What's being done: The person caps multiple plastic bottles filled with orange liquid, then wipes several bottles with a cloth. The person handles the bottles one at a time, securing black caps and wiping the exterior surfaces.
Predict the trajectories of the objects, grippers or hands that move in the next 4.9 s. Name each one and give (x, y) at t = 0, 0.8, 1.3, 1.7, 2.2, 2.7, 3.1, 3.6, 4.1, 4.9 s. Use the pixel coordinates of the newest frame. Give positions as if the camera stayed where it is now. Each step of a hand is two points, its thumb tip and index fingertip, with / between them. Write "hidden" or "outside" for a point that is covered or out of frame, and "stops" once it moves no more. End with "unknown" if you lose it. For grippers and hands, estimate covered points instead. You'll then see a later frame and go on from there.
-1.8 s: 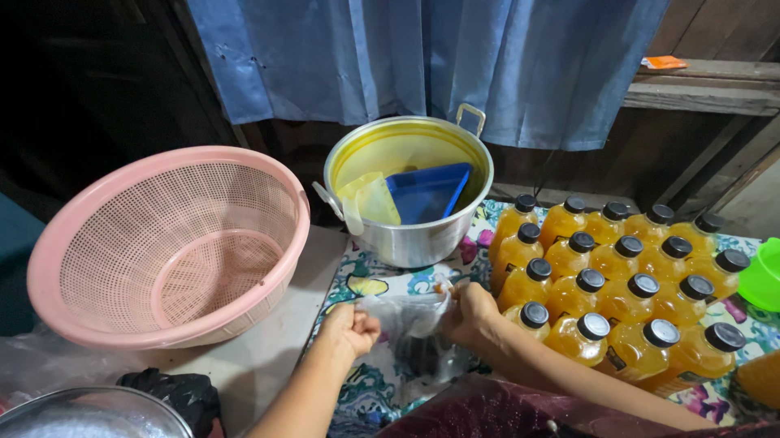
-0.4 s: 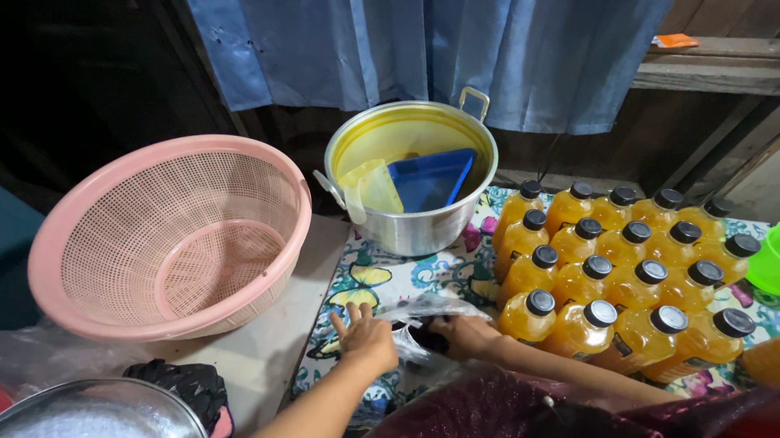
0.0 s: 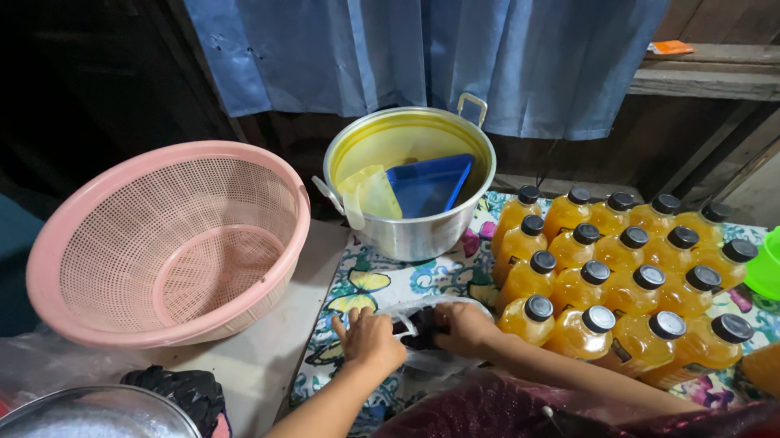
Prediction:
black bottle cap: hidden (490, 282) (693, 304) outside outside outside (746, 425) (756, 426) (767, 429) (767, 429)
black bottle cap: hidden (448, 285) (641, 314) (769, 338) outside (737, 427) (732, 420) stops
left hand: (392, 343)/(386, 332) (458, 255)/(462, 266) (670, 277)/(669, 298) outside outside (768, 398)/(745, 399) (736, 396)/(723, 399) (601, 359)/(605, 353) (445, 339)/(444, 325) (421, 356)/(418, 348)
right hand: (439, 340)/(441, 322) (509, 276)/(493, 264) (689, 319)/(677, 279) outside outside (740, 421)/(744, 431) (744, 422)/(739, 411) (756, 390)/(752, 381) (547, 366)/(532, 358) (513, 367)/(504, 362)

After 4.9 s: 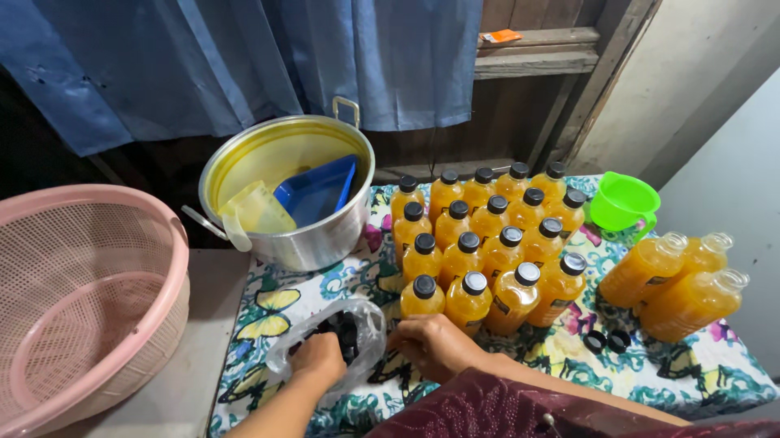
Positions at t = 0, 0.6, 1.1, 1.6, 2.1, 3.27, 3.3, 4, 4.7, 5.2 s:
plastic bottle of orange liquid: (641, 270) (641, 270) (641, 270) (641, 270) (641, 270) (641, 270) (641, 270) (651, 257) (654, 274) (657, 276)
black bottle cap: (618, 341) (618, 341) (618, 341) (618, 341) (623, 338) hidden hidden (739, 199) (730, 172) (726, 173)
black bottle cap: hidden (390, 305) (598, 288) (624, 356) (615, 357) hidden hidden hidden hidden hidden
left hand: (334, 361)/(332, 354) (388, 298)/(380, 304) (530, 278)/(524, 283) (587, 309)/(578, 313) (596, 313)/(587, 315) (642, 292)/(635, 296) (642, 292)/(634, 296) (741, 289)/(666, 217) (744, 265)/(705, 221) (748, 253)/(712, 222)
right hand: (400, 349)/(392, 347) (408, 317)/(404, 291) (585, 288)/(593, 284) (611, 369)/(623, 356) (631, 356)/(624, 338) (664, 256)/(676, 237) (664, 254)/(674, 237) (712, 230)/(733, 209) (725, 186)/(698, 168) (731, 178)/(697, 163)

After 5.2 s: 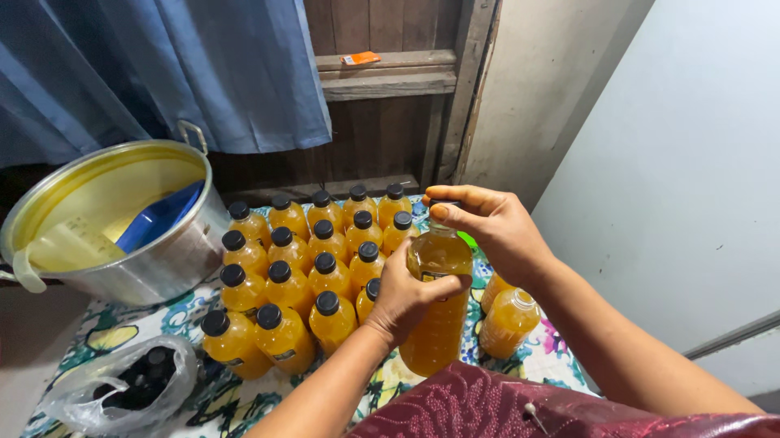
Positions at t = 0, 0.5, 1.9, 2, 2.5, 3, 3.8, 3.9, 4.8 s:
plastic bottle of orange liquid: (436, 298) (433, 298) (436, 297) (436, 295) (453, 259) (444, 274) (447, 284) stops
black bottle cap: (444, 204) (438, 206) (446, 197) (447, 194) (477, 160) (461, 175) (462, 189) stops
left hand: (461, 280)/(449, 249) (459, 278)/(451, 246) (451, 279)/(442, 233) (452, 278)/(445, 232) (408, 247)/(457, 258) (413, 260)/(450, 277) (420, 268)/(455, 288) stops
right hand: (441, 210)/(429, 194) (447, 203)/(428, 190) (431, 209)/(427, 180) (434, 206)/(430, 179) (461, 167)/(459, 142) (478, 168)/(455, 159) (487, 180)/(462, 176) (484, 181)/(457, 178) (483, 186)/(459, 184)

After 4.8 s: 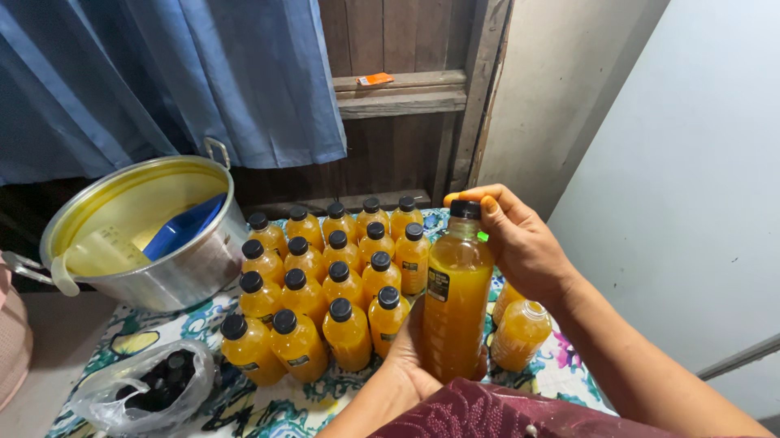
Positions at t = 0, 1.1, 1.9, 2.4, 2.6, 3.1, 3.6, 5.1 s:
plastic bottle of orange liquid: (456, 301) (457, 299) (462, 295) (461, 296) (459, 296) (460, 299) (458, 301) (418, 301)
black bottle cap: (466, 209) (469, 210) (472, 204) (476, 208) (473, 207) (468, 211) (474, 217) (424, 267)
left hand: (434, 283)/(459, 306) (435, 283)/(460, 306) (435, 277)/(469, 299) (437, 277)/(471, 300) (436, 276)/(470, 301) (438, 279)/(469, 307) (435, 284)/(466, 298) (379, 318)/(398, 329)
right hand: (489, 204)/(466, 202) (484, 211)/(465, 202) (489, 201)/(469, 193) (481, 216)/(471, 190) (498, 204)/(471, 179) (480, 210)/(475, 196) (477, 214)/(455, 201) (409, 277)/(414, 257)

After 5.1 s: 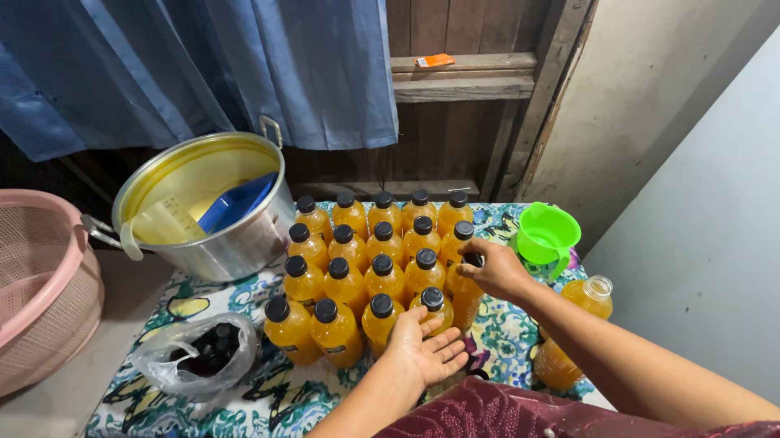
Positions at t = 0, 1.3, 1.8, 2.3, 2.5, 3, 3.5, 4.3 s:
plastic bottle of orange liquid: (464, 293) (471, 279) stops
plastic bottle of orange liquid: (564, 359) (564, 359) (564, 359) (594, 333) (591, 334) (549, 333) (555, 332) (555, 329)
black bottle cap: hidden (586, 261) (600, 298) (604, 308) (601, 307) (555, 304) stops
left hand: (423, 307)/(441, 319) (459, 310)/(470, 320) (489, 310)/(499, 319) (496, 310)/(505, 319) (495, 310)/(505, 318) (538, 342)/(523, 292) (553, 332)/(542, 296) (551, 333)/(548, 295)
right hand: (458, 269)/(463, 248) (571, 260)/(571, 247) (597, 301)/(603, 286) (592, 323)/(594, 289) (582, 323)/(592, 296) (544, 320)/(540, 291) (562, 319)/(550, 290) (551, 314)/(558, 303)

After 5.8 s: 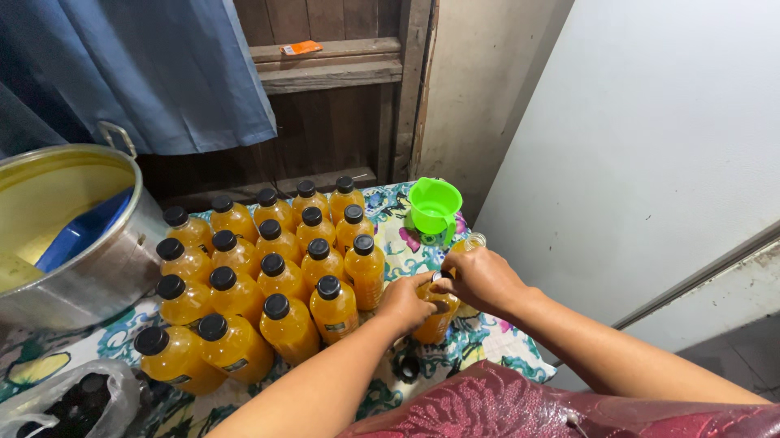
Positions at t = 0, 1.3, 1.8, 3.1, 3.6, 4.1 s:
plastic bottle of orange liquid: (434, 311) (435, 314) (434, 312) (433, 312) (403, 321) (373, 321)
black bottle cap: (445, 281) (442, 286) (441, 281) (440, 284) (408, 289) (377, 291)
left hand: (443, 309)/(438, 276) (448, 312)/(438, 287) (448, 311)/(435, 280) (440, 319)/(422, 270) (350, 304)/(353, 282) (337, 305)/(343, 293)
right hand: (439, 287)/(449, 274) (453, 296)/(428, 288) (446, 297)/(434, 273) (440, 312)/(428, 269) (404, 307)/(398, 281) (375, 309)/(370, 282)

